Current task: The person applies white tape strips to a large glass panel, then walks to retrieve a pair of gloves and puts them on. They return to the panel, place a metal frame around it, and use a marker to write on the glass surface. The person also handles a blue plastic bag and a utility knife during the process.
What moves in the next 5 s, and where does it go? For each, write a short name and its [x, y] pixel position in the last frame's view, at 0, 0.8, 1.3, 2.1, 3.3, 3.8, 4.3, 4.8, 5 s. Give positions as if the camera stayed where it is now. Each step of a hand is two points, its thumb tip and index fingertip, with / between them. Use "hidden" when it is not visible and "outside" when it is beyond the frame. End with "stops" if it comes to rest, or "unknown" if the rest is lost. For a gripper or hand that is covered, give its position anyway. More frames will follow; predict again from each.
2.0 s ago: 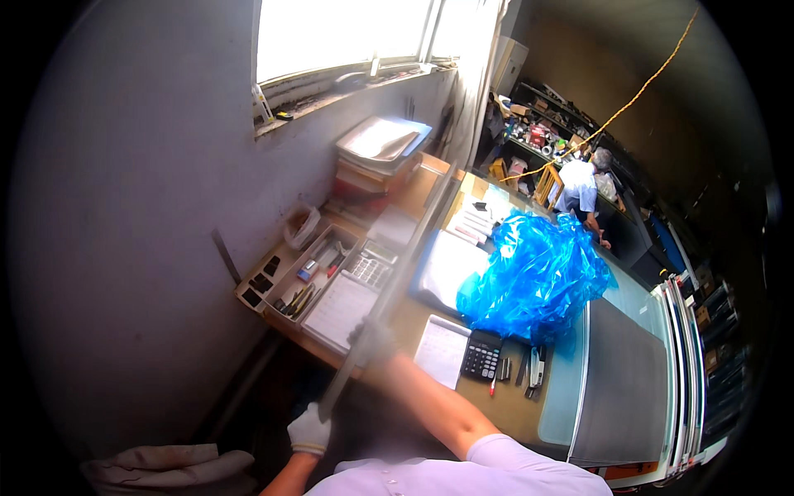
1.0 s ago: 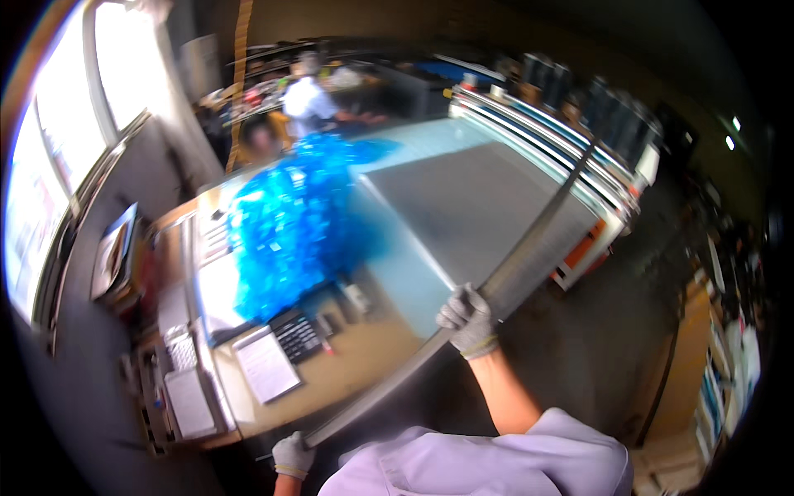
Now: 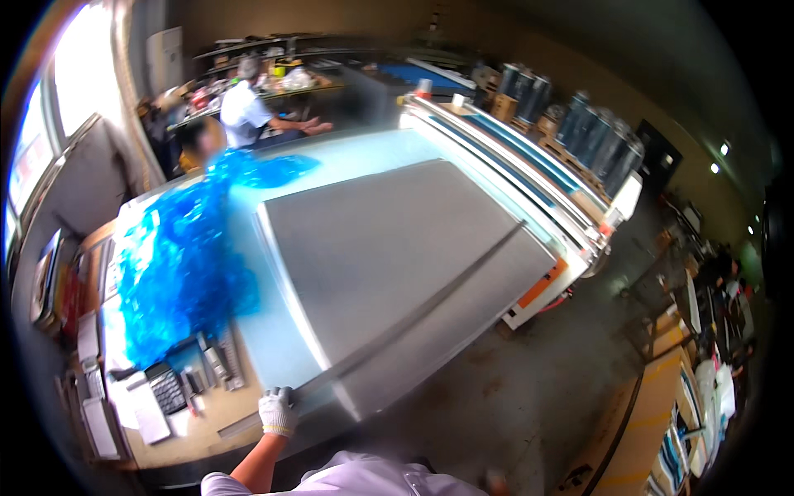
long steel ruler: [403, 325] [396, 243] [396, 243] hidden hidden hidden hidden hidden hidden
short steel ruler: [295, 397] [476, 307] [574, 260] stops
left hand: [298, 402]/[291, 395] [518, 313]/[514, 314] [633, 295]/[628, 295] [623, 227]/[619, 229] [535, 155]/[533, 157] [517, 133]/[515, 136] [492, 128]/[491, 130] [477, 91]/[476, 92] [469, 88]/[467, 87]
right hand: [482, 458]/[485, 463] [564, 394]/[560, 395] [601, 392]/[599, 395] [634, 290]/[634, 289] [571, 179]/[571, 181] [544, 149]/[544, 150] [526, 130]/[526, 132] [512, 118]/[512, 120] [502, 102]/[502, 102]

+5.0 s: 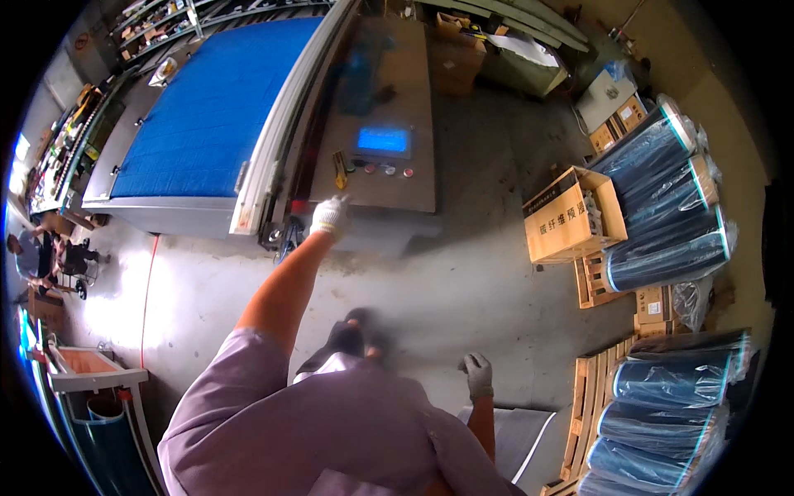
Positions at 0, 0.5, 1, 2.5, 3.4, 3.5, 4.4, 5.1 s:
black marker pen: hidden hidden [434, 330] outside hidden hidden hidden hidden
left hand: [352, 213]/[352, 201] [369, 167]/[367, 164] [418, 332]/[418, 321] outside unknown
right hand: [466, 364]/[462, 368] [418, 465]/[414, 469] [361, 482]/[354, 479] outside outside outside unknown

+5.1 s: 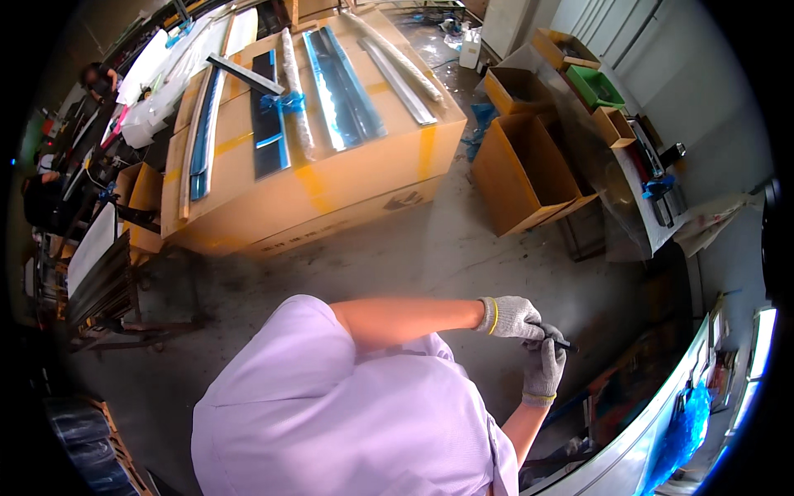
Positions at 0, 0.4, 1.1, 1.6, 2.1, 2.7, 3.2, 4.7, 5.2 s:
black marker pen: [558, 342] [592, 350] [633, 391] [587, 292] [369, 248] [244, 225] [229, 182] [194, 158] [183, 167]
strip of blue plastic film: [284, 103] [284, 103] [284, 103] [284, 103] [284, 103] [284, 103] [254, 175] [252, 167] [240, 148]
left hand: [539, 339]/[529, 337] [575, 344]/[567, 341] [622, 389]/[614, 381] [573, 297]/[564, 295] [374, 260]/[375, 260] [260, 222]/[265, 231] [243, 177]/[236, 176] [204, 164]/[205, 163] [193, 169]/[193, 169]
right hand: [550, 341]/[540, 326] [591, 346]/[587, 339] [634, 388]/[628, 380] [604, 302]/[593, 298] [467, 200]/[463, 207] [325, 105]/[317, 99] [258, 156]/[250, 156] [286, 127]/[287, 127] [270, 83]/[268, 95]

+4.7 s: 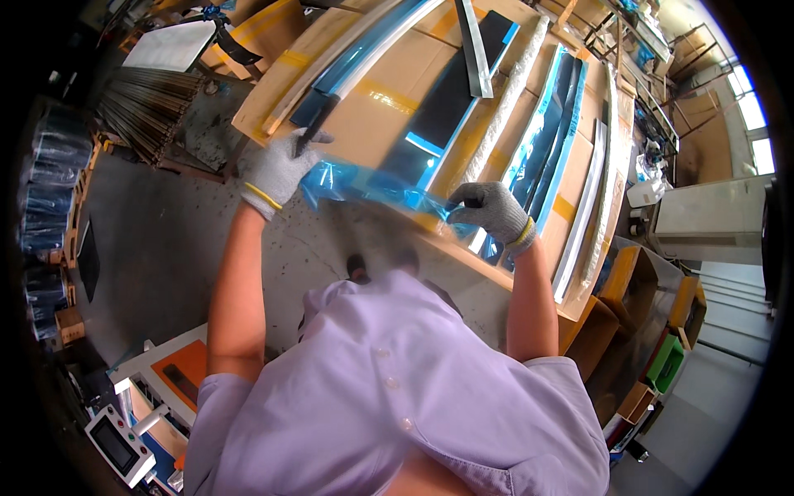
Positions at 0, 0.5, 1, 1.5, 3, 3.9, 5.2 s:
black marker pen: [315, 125] [295, 112] [425, 124] [323, 110] [191, 113] [180, 129] [192, 134]
strip of blue plastic film: [378, 190] [385, 148] [444, 160] [419, 149] [349, 156] [349, 168] [356, 178]
left hand: [321, 152]/[325, 141] [306, 130]/[307, 124] [423, 148]/[433, 145] [326, 143]/[323, 135] [223, 115]/[218, 96] [218, 129]/[214, 108] [225, 134]/[221, 115]
right hand: [453, 210]/[454, 204] [493, 152]/[476, 160] [451, 155]/[443, 159] [532, 168]/[530, 165] [487, 228]/[480, 194] [498, 217]/[491, 222] [510, 212]/[498, 232]

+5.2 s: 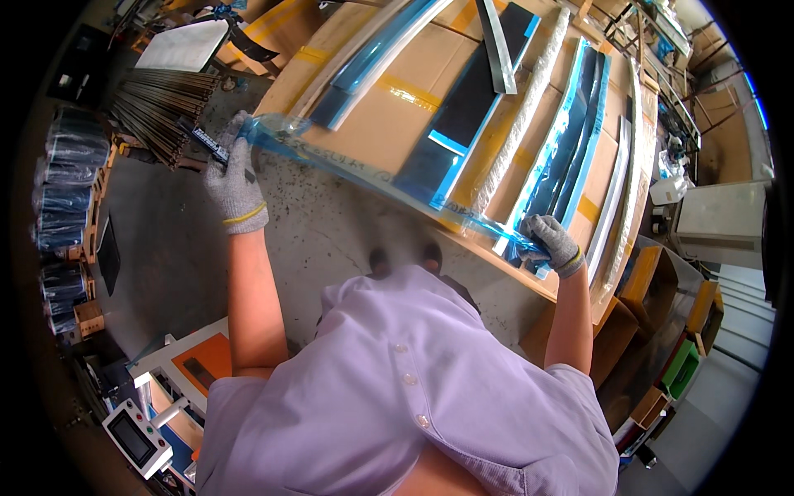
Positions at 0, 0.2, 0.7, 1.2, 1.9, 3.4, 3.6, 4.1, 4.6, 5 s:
black marker pen: [207, 141] [209, 141] [221, 136] [264, 112] [293, 94] [321, 127] [307, 151] [266, 173] [234, 147] [314, 38]
strip of blue plastic film: [378, 181] [377, 180] [380, 186] [416, 176] [438, 154] [406, 129] [393, 161] [360, 161] [350, 154] [408, 137]
silver metal angle bar: [495, 35] [495, 35] [495, 35] [495, 35] [495, 35] [492, 59] [486, 81] [473, 88] [468, 83] [468, 83]
left hand: [242, 140]/[237, 120] [245, 139]/[241, 118] [254, 138]/[251, 121] [303, 116]/[297, 96] [325, 100]/[323, 83] [341, 137]/[342, 125] [328, 158]/[329, 150] [288, 172]/[288, 164] [259, 139]/[259, 131] [329, 46]/[331, 43]
right hand: [535, 217]/[522, 236] [534, 216]/[518, 237] [525, 266]/[513, 263] [541, 266]/[536, 275] [549, 215]/[538, 231] [500, 151]/[496, 152] [477, 182]/[474, 183] [445, 180]/[443, 182] [451, 185]/[448, 188] [485, 225]/[483, 228]

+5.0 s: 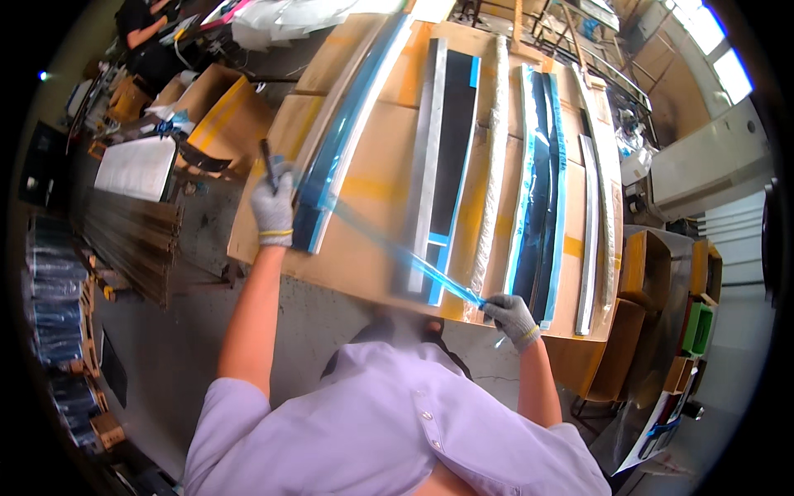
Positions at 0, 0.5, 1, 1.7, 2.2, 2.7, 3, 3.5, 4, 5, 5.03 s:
black marker pen: [269, 166] [419, 56] [341, 132] [322, 234] [291, 233] [277, 245] [286, 222] [301, 203] stops
strip of blue plastic film: [391, 246] [431, 169] [390, 182] [375, 191] [463, 218] [435, 243] stops
stack of blue-filmed dark strips: [347, 124] [347, 124] [347, 124] [347, 124] [347, 124] [347, 124] [341, 135] [350, 133] [347, 134] [342, 139] [340, 139]
left hand: [288, 173]/[287, 167] [424, 70]/[427, 67] [352, 145]/[353, 139] [336, 237]/[337, 224] [312, 238]/[310, 228] [295, 250]/[297, 242] [299, 234]/[300, 223] [312, 217]/[309, 205] [313, 216]/[311, 206] stops
right hand: [484, 308]/[483, 309] [441, 286]/[439, 286] [429, 268]/[437, 257] [422, 215]/[433, 194] [533, 193]/[530, 189] [435, 167]/[444, 167] [321, 207]/[327, 189] [331, 211]/[339, 191] [344, 189]/[347, 189] [329, 211]/[340, 193] [335, 212]/[347, 194]

